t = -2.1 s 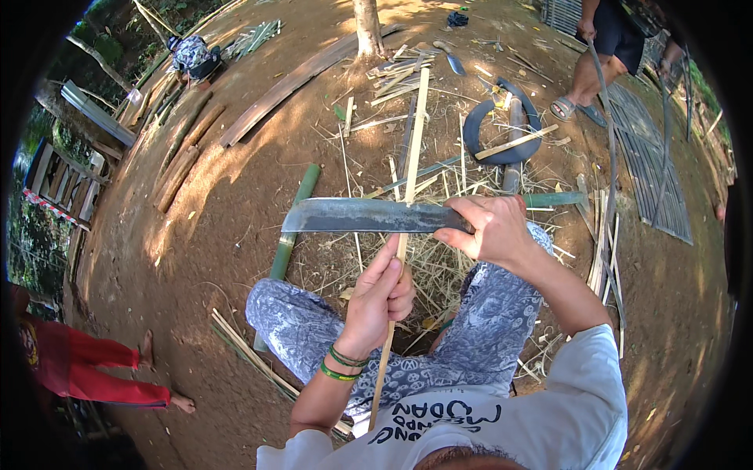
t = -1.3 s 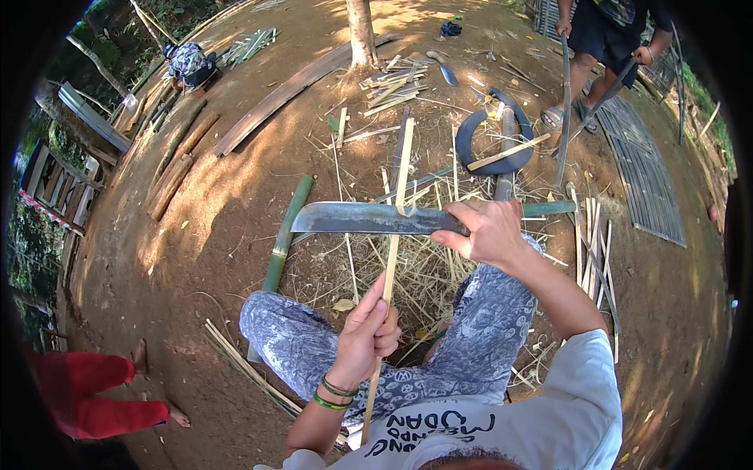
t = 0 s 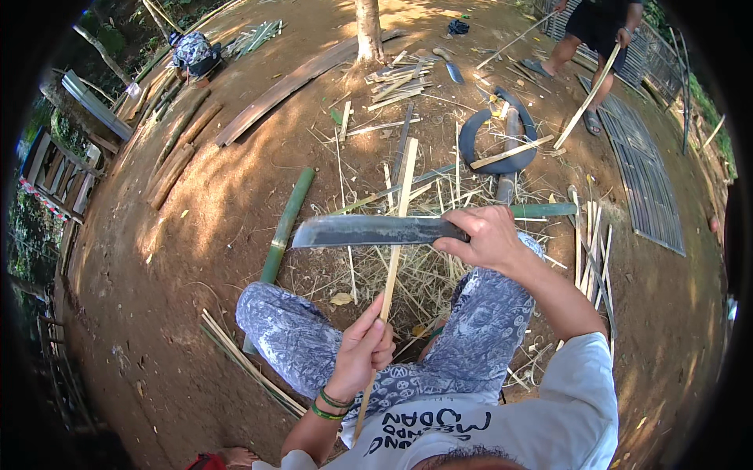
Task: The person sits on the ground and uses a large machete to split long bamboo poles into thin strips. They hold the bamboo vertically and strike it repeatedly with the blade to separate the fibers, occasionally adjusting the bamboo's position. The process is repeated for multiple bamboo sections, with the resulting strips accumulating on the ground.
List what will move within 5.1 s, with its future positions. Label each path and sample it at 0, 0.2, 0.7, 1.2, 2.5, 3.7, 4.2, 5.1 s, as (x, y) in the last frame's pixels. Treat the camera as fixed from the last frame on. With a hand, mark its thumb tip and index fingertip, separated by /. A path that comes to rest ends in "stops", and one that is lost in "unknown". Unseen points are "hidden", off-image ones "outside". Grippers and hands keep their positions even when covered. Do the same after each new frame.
machete with reddish wooden handle: (404, 230) (400, 236) (402, 237) (401, 244) (406, 222) (404, 241) (420, 215) (433, 147)
thin bamboo strip with green back: (389, 284) (389, 285) (390, 290) (383, 291) (383, 304) (384, 302) (378, 305) (400, 299)
left hand: (377, 325)/(380, 292) (379, 329)/(380, 296) (379, 336)/(380, 303) (374, 337)/(376, 305) (375, 344)/(377, 313) (375, 342)/(376, 311) (372, 339)/(371, 307) (385, 339)/(390, 311)
right hand: (435, 243)/(450, 222) (434, 251)/(446, 229) (439, 243)/(451, 221) (434, 247)/(449, 224) (438, 238)/(451, 218) (434, 256)/(444, 236) (443, 228)/(460, 215) (430, 205)/(430, 209)

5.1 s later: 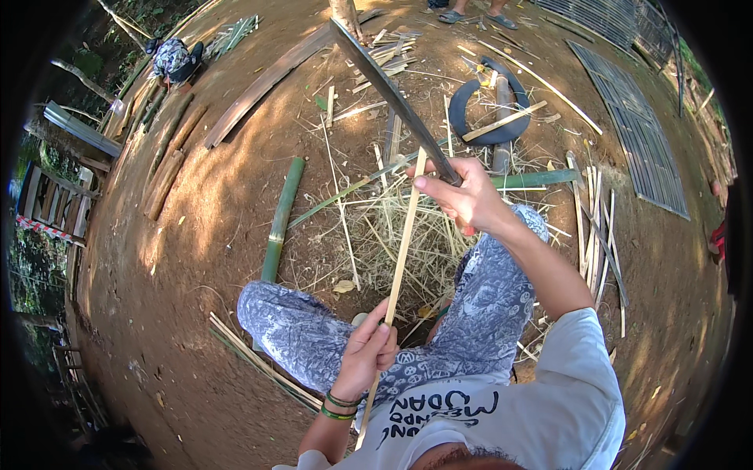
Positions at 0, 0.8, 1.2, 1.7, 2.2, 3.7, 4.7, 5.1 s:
machete with reddish wooden handle: (414, 123) (438, 95) (441, 87) (444, 106) (544, 85) (455, 138) (537, 109) (503, 98)
thin bamboo strip with green back: (397, 286) (377, 283) (371, 287) (338, 274) (283, 236) (299, 195) (402, 154) (415, 157)
left hand: (385, 327)/(389, 298) (369, 324)/(364, 297) (364, 317)/(360, 293) (328, 296)/(327, 274) (272, 253)/(277, 230) (303, 195)/(291, 188) (174, 281)/(189, 307) (337, 282)/(311, 221)
right hand: (416, 185)/(418, 188) (428, 160)/(426, 166) (424, 153)/(427, 164) (419, 155)/(426, 136) (499, 116)/(509, 88) (428, 129)/(431, 130) (501, 98)/(506, 98) (453, 107)/(464, 102)

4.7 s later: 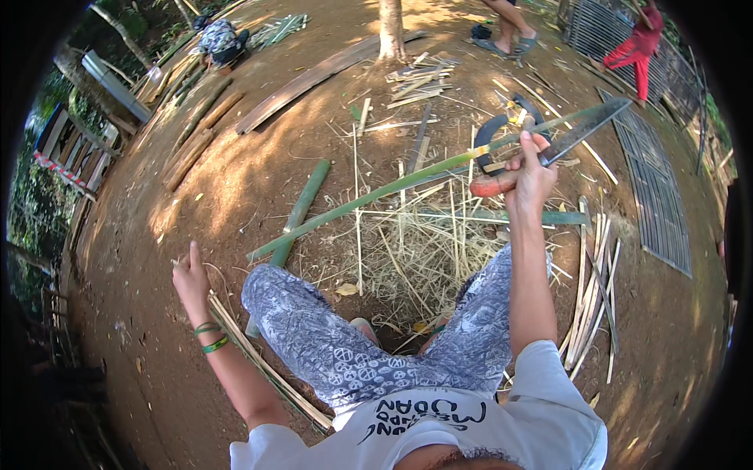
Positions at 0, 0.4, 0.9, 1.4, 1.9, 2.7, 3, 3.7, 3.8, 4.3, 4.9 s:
machete with reddish wooden handle: (555, 149) (526, 134) (514, 112) (404, 218) (402, 222) (397, 228) (392, 223) (411, 141) (423, 150) (434, 180) (421, 172)
thin bamboo strip with green back: (429, 172) (441, 174) (426, 179) (431, 181) (427, 191) (416, 205) (408, 206) (364, 250) (354, 260) (327, 270) (315, 272)
left hand: (191, 244)/(199, 272) (355, 268)/(343, 210) (396, 245)/(402, 227) (404, 251)/(413, 237) (399, 265)/(405, 244) (388, 284)/(394, 262) (384, 287)/(388, 265) (352, 326)/(357, 304) (347, 336)/(349, 314) (336, 332)/(343, 324) (327, 332)/(332, 329)
right hand: (525, 135)/(530, 136) (482, 136)/(492, 133) (509, 156)/(493, 145) (429, 247)/(444, 201) (429, 244)/(436, 195) (425, 243)/(431, 197) (417, 241)/(421, 199) (425, 159)/(420, 149) (432, 153)/(423, 150) (436, 196)/(437, 176) (427, 194)/(428, 179)

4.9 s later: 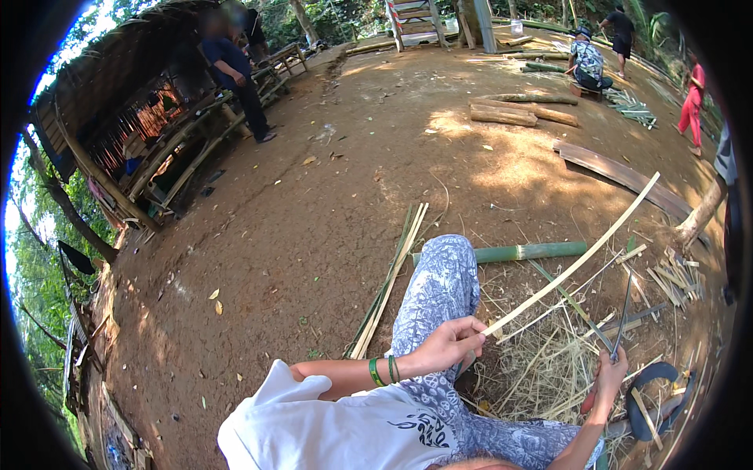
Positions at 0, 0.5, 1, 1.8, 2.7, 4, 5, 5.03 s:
machete with reddish wooden handle: (619, 335) (611, 320) (587, 288) (583, 288) (613, 304) (629, 316) stops
thin bamboo strip with green back: (529, 302) (511, 289) (450, 258) (432, 252) (506, 343) (519, 359) stops
left hand: (483, 337)/(485, 339) (465, 331)/(469, 332) (415, 316)/(420, 312) (398, 312)/(402, 310) (459, 368)/(460, 368) (485, 378)/(483, 376) (497, 377)/(510, 354) (499, 376)/(510, 355)
right hand: (604, 352)/(614, 345) (598, 331)/(608, 324) (572, 300)/(584, 287) (569, 298)/(575, 289) (599, 308)/(594, 307) (607, 318)/(607, 322) stops

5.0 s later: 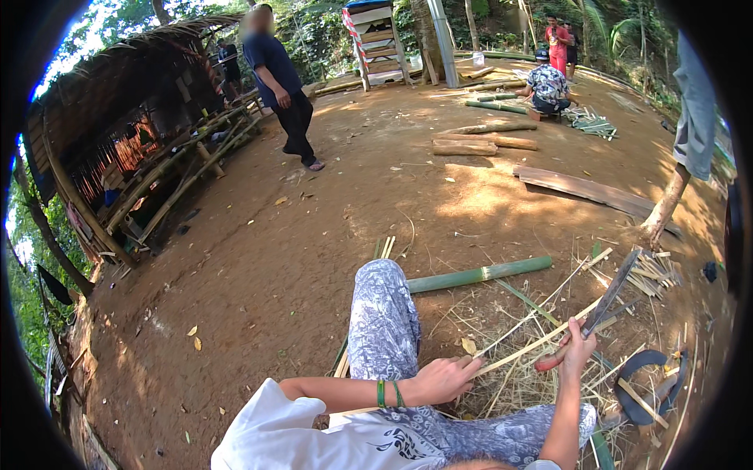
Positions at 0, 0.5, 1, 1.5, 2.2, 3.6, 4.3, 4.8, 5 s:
machete with reddish wooden handle: (598, 314) (595, 315) (594, 319) (596, 322) (595, 343) (626, 356) (554, 336) (544, 342) (547, 341)
thin bamboo strip with green back: (494, 365) (498, 364) (500, 364) (502, 367) (513, 379) (553, 347) (567, 333) stops
left hand: (471, 384)/(479, 363) (474, 387)/(468, 373) (469, 381)/(469, 375) (478, 382)/(475, 375) (490, 407)/(494, 401) (545, 344)/(563, 343) (562, 303)/(580, 323) (559, 295)/(582, 324) (557, 295)/(582, 323)
right hand: (574, 319)/(576, 322) (573, 319)/(574, 323) (571, 321)/(574, 325) (574, 327)/(576, 331) (574, 347)/(578, 350) (601, 368)/(599, 367) (552, 367)/(566, 364) stops

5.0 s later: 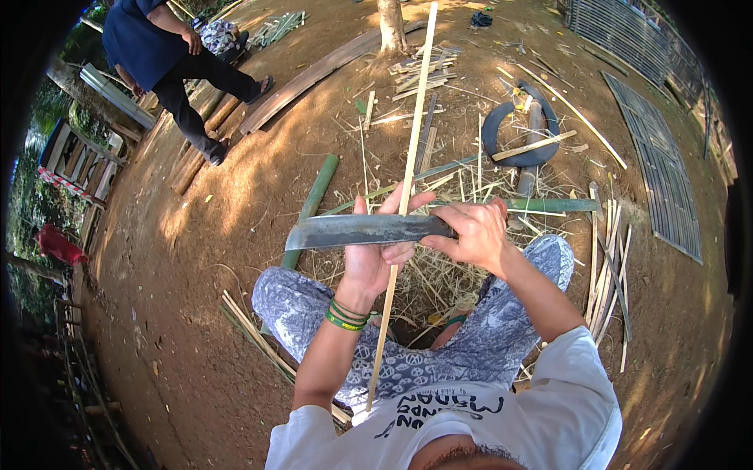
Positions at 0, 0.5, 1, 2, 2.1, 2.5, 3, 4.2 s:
machete with reddish wooden handle: (398, 228) (439, 151) (399, 236) (424, 186) (460, 135) (406, 215) (404, 228) (411, 202)
thin bamboo strip with green back: (404, 200) (418, 224) (406, 218) (406, 212) (419, 231) (405, 216) (415, 207) (409, 207)
left hand: (354, 194)/(406, 180) (369, 217)/(419, 203) (364, 204)/(411, 189) (395, 245)/(408, 217) (399, 265)/(409, 234) (394, 235)/(401, 206) (404, 228)/(410, 199) (398, 228)/(413, 217)
right hand: (424, 244)/(438, 218) (456, 190)/(470, 179) (426, 253)/(440, 232) (456, 197)/(470, 186) (478, 166)/(490, 167) (442, 233)/(455, 218) (434, 246)/(456, 227) (442, 216)/(472, 198)

